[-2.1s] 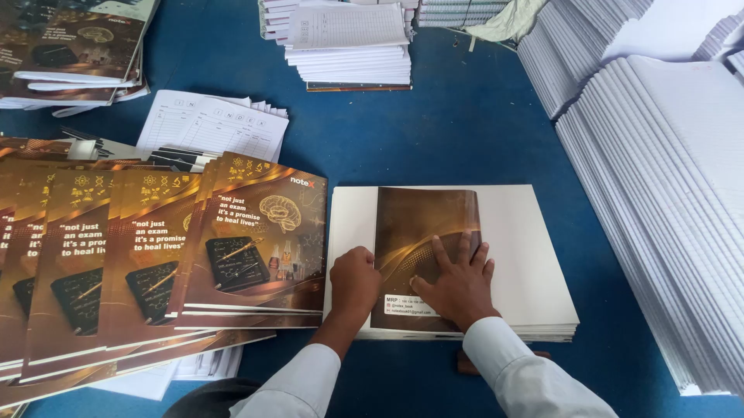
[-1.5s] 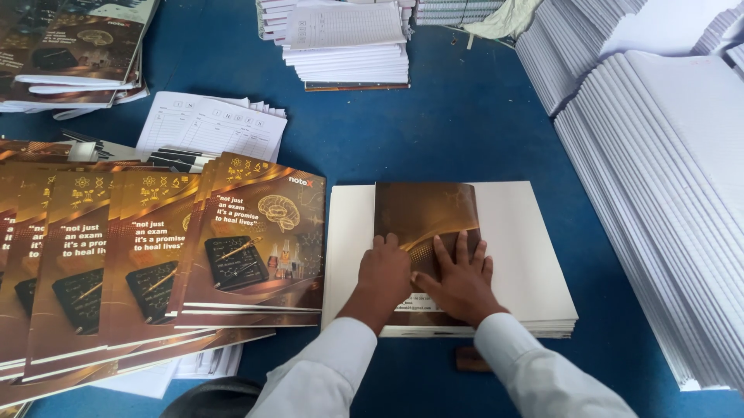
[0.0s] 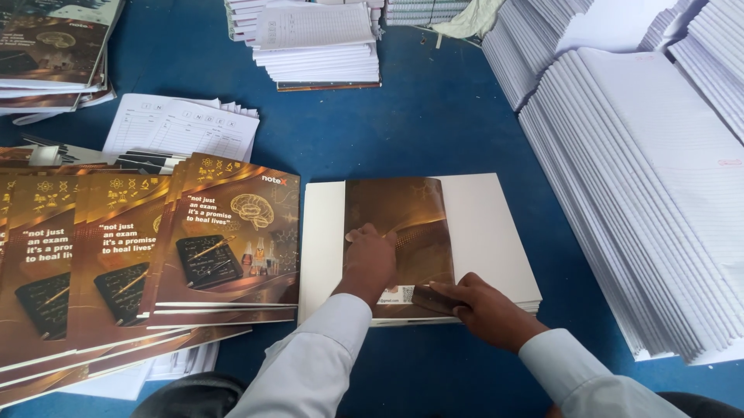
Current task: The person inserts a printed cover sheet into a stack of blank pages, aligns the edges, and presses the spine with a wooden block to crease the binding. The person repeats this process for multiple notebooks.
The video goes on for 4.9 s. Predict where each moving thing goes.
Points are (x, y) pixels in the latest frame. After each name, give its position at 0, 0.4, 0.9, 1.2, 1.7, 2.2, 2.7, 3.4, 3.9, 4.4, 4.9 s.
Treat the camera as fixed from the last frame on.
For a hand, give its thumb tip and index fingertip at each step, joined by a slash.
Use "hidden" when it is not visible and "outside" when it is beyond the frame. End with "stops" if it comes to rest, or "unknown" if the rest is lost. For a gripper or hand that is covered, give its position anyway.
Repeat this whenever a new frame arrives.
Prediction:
dark wooden block: (439, 300) (439, 284) (438, 204) (433, 179) (434, 195) (445, 285) (445, 316) (477, 371) stops
brown printed cover sheet, white inside: (398, 247) (397, 247) (399, 251) (399, 252) (399, 252) (401, 249) (397, 250) (398, 250) (380, 243) (337, 188) (260, 220)
left hand: (390, 290)/(387, 239) (387, 286)/(399, 233) (381, 268)/(401, 236) (383, 264)/(399, 233) (388, 254)/(398, 233) (381, 263)/(383, 228) (381, 270)/(380, 230) (389, 272)/(385, 247) (462, 287)/(421, 231) (359, 242)/(327, 200) (231, 241)/(221, 205)
right hand: (456, 308)/(432, 283) (454, 293)/(441, 270) (455, 213)/(445, 192) (444, 190)/(440, 167) (446, 203)/(439, 184) (460, 291)/(444, 273) (464, 327)/(450, 314) (448, 275)/(464, 266) (455, 248)/(432, 269) (454, 258)/(458, 260) (498, 261)/(527, 261)

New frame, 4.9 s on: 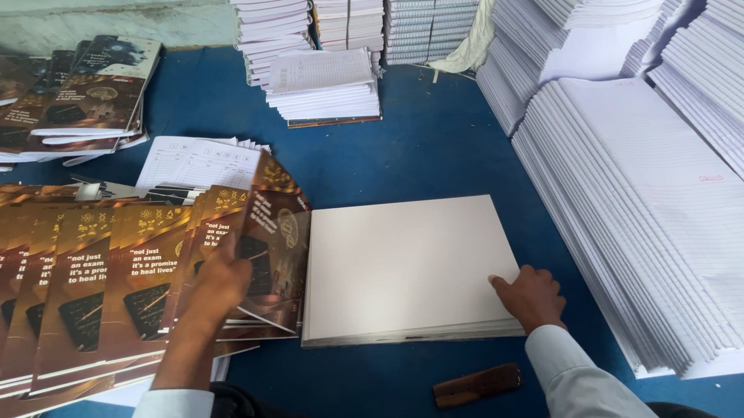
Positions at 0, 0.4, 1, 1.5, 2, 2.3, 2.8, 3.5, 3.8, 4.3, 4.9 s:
brown printed cover sheet, white inside: (270, 246) (246, 257) (240, 261) stops
brown printed cover sheet, white inside: (407, 266) (407, 266) (408, 263) (414, 255) (435, 257) (429, 259) (408, 247) (389, 256) (391, 261) stops
left hand: (241, 265)/(233, 233) (213, 286)/(186, 243) (290, 262)/(277, 245) (319, 262)/(314, 268) (347, 265)/(344, 275) (349, 269)/(346, 271) (342, 273)/(342, 261) (337, 271)/(344, 266) (345, 273)/(343, 268) stops
right hand: (492, 279)/(522, 279) (494, 277)/(521, 281) (511, 263)/(524, 260) (522, 259)/(527, 259) (536, 232)/(536, 245) (464, 237)/(474, 237) (411, 259)/(408, 241) (383, 277)/(404, 229) (382, 281)/(403, 233) (377, 279)/(400, 233) (378, 281)/(401, 239)

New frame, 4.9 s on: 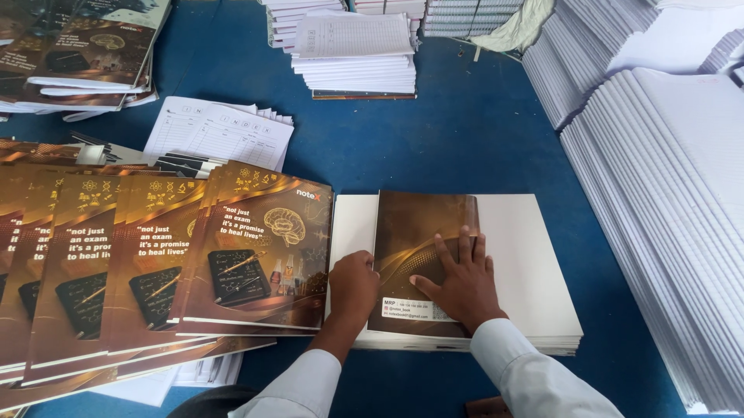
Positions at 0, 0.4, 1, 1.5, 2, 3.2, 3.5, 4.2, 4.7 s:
dark wooden block: (488, 409) (488, 409) (488, 409) (495, 395) (474, 317) (471, 198) (476, 213) (470, 343) (490, 371)
left hand: (373, 270)/(372, 259) (388, 274)/(386, 270) (417, 307)/(398, 280) (416, 306)/(400, 278) (415, 305)/(400, 269) (415, 287)/(430, 255) (417, 288)/(429, 258) (415, 282)/(426, 257) (412, 281)/(424, 253)
right hand: (412, 279)/(438, 235) (412, 278)/(441, 237) (479, 346)/(484, 342) (487, 393)/(497, 386) (486, 326)/(462, 294) (480, 208)/(474, 181) (481, 225)/(471, 199) (482, 350)/(450, 324) (480, 298)/(493, 289)

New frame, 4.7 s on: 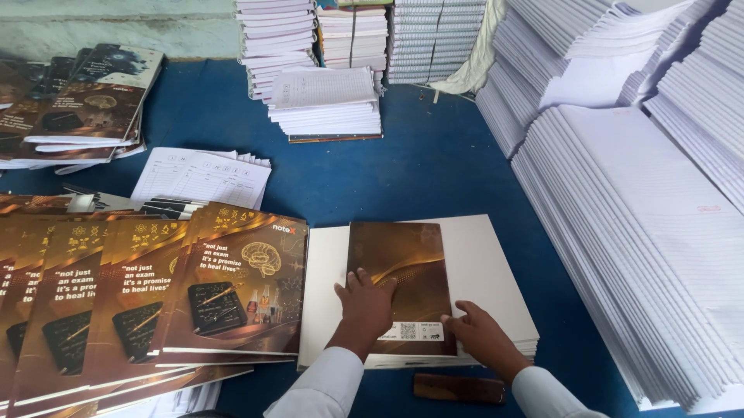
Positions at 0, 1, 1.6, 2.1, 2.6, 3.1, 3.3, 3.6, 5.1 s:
brown printed cover sheet, white inside: (399, 287) (304, 223) (246, 277) (238, 278) stops
brown printed cover sheet, white inside: (480, 276) (480, 276) (480, 276) (406, 287) (412, 281) (420, 276) (426, 275) (410, 264) (359, 284)
left hand: (381, 305)/(392, 278) (306, 277)/(270, 237) (211, 298)/(178, 259) (310, 298)/(307, 278) (315, 297)/(295, 281) (329, 299)/(320, 285) (336, 304)/(329, 290) (340, 307)/(333, 291) (340, 307)/(333, 312)
right hand: (443, 317)/(457, 308) (437, 291)/(437, 297) (466, 302)/(484, 287) (494, 293)/(520, 297) (527, 276)/(531, 275) (529, 263)/(526, 261) (507, 252)/(501, 248) (439, 272)/(432, 261) (400, 308)/(392, 278)

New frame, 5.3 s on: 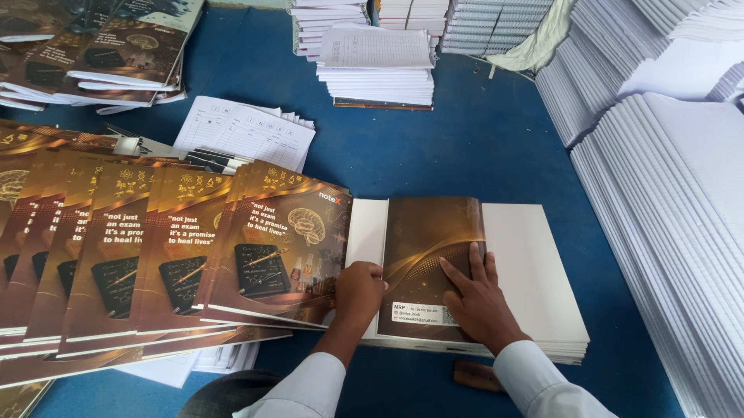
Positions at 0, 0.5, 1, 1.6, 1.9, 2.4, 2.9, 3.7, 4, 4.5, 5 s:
dark wooden block: (480, 376) (480, 376) (480, 376) (475, 357) (469, 327) (478, 275) (477, 205) (481, 320) (477, 368) (499, 387) (499, 387)
brown printed cover sheet, white inside: (432, 267) (436, 268) (442, 266) (440, 266) (439, 267) (442, 267) (441, 271) (441, 270) (438, 269) (441, 270) (408, 257)
left hand: (386, 281)/(382, 271) (384, 272)/(390, 259) (420, 312)/(407, 288) (424, 287)/(437, 256) (427, 278)/(439, 256) (425, 282)/(439, 255) (420, 282)/(437, 250) (433, 269)/(434, 257) (423, 282)/(434, 256) (428, 288)/(433, 268) (476, 293)/(445, 239)
right hand: (450, 293)/(444, 262) (441, 293)/(455, 255) (462, 289)/(469, 276) (499, 372)/(485, 358) (494, 334)/(472, 315) (494, 283)/(486, 261) (484, 207)/(485, 190) (500, 330)/(485, 307) (498, 377)/(480, 361) (495, 306)/(497, 306) (504, 275)/(474, 291)

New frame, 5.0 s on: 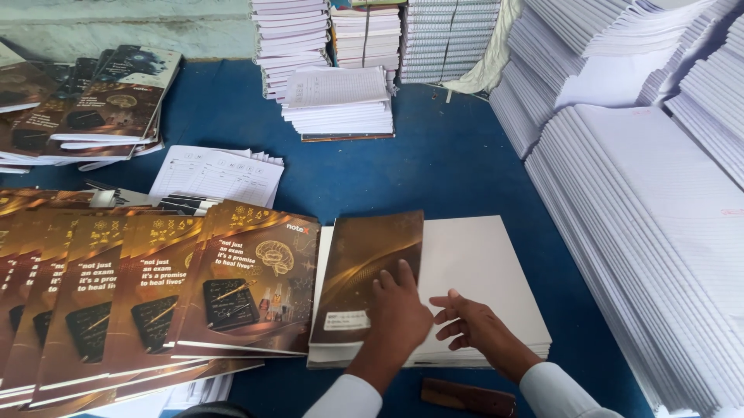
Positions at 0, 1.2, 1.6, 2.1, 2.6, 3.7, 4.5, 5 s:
brown printed cover sheet, white inside: (367, 279) (262, 274) (252, 270) stops
brown printed cover sheet, white inside: (453, 273) (453, 273) (414, 294) (434, 288) (435, 290) (374, 269) (355, 278) (357, 282)
left hand: (429, 307)/(398, 259) (230, 305)/(201, 263) (311, 294)/(295, 270) (332, 291)/(317, 283) (339, 298)/(329, 285) (349, 297)/(346, 278) (351, 297)/(347, 293) (346, 300)/(343, 289)
right hand: (453, 288)/(432, 306) (507, 303)/(535, 311) (536, 289)/(544, 284) (554, 287)/(552, 284) (558, 281)/(558, 279) (402, 295)/(422, 240) (375, 298)/(404, 251) (376, 302)/(404, 261)

